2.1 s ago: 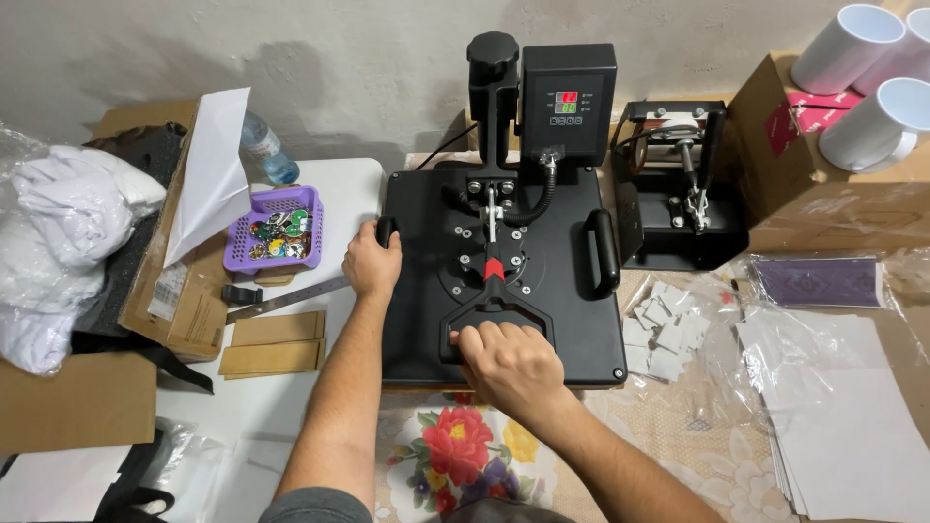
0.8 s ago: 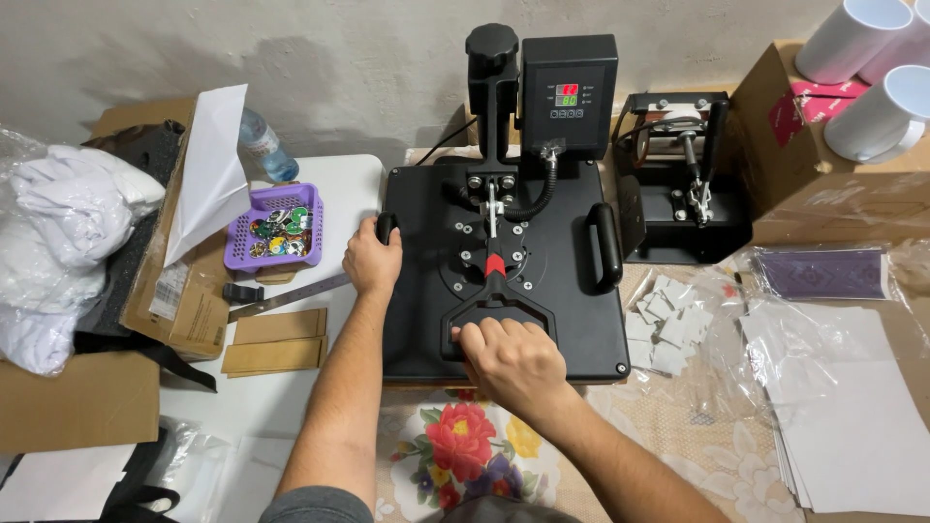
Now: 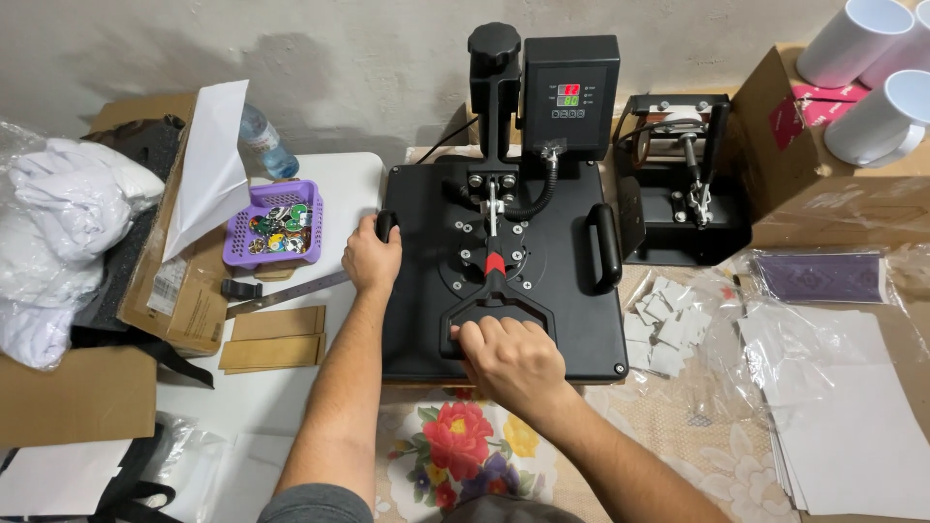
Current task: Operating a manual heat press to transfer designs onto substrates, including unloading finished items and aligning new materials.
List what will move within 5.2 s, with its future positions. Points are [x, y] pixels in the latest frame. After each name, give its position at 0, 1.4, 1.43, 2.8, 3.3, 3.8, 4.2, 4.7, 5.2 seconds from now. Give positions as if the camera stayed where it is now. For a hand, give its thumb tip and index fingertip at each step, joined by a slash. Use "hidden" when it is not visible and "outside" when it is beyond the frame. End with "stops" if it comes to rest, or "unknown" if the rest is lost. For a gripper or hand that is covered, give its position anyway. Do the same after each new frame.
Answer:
right hand: [466, 349]/[483, 350] [472, 343]/[485, 348] [471, 344]/[485, 348] [472, 341]/[485, 349] [473, 341]/[485, 350] [469, 344]/[484, 347] [469, 336]/[485, 345] stops

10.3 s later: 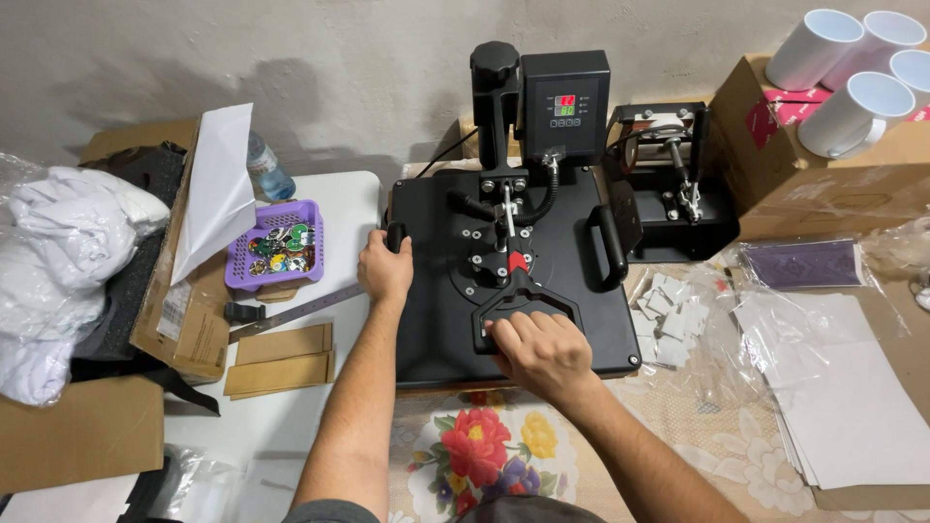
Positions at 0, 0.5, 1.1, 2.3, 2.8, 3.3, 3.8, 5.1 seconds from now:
right hand: [498, 338]/[511, 339] [496, 336]/[513, 343] [497, 334]/[512, 342] [497, 334]/[512, 343] [497, 336]/[512, 343] [496, 335]/[513, 344] [499, 338]/[502, 324] [497, 330]/[492, 302]

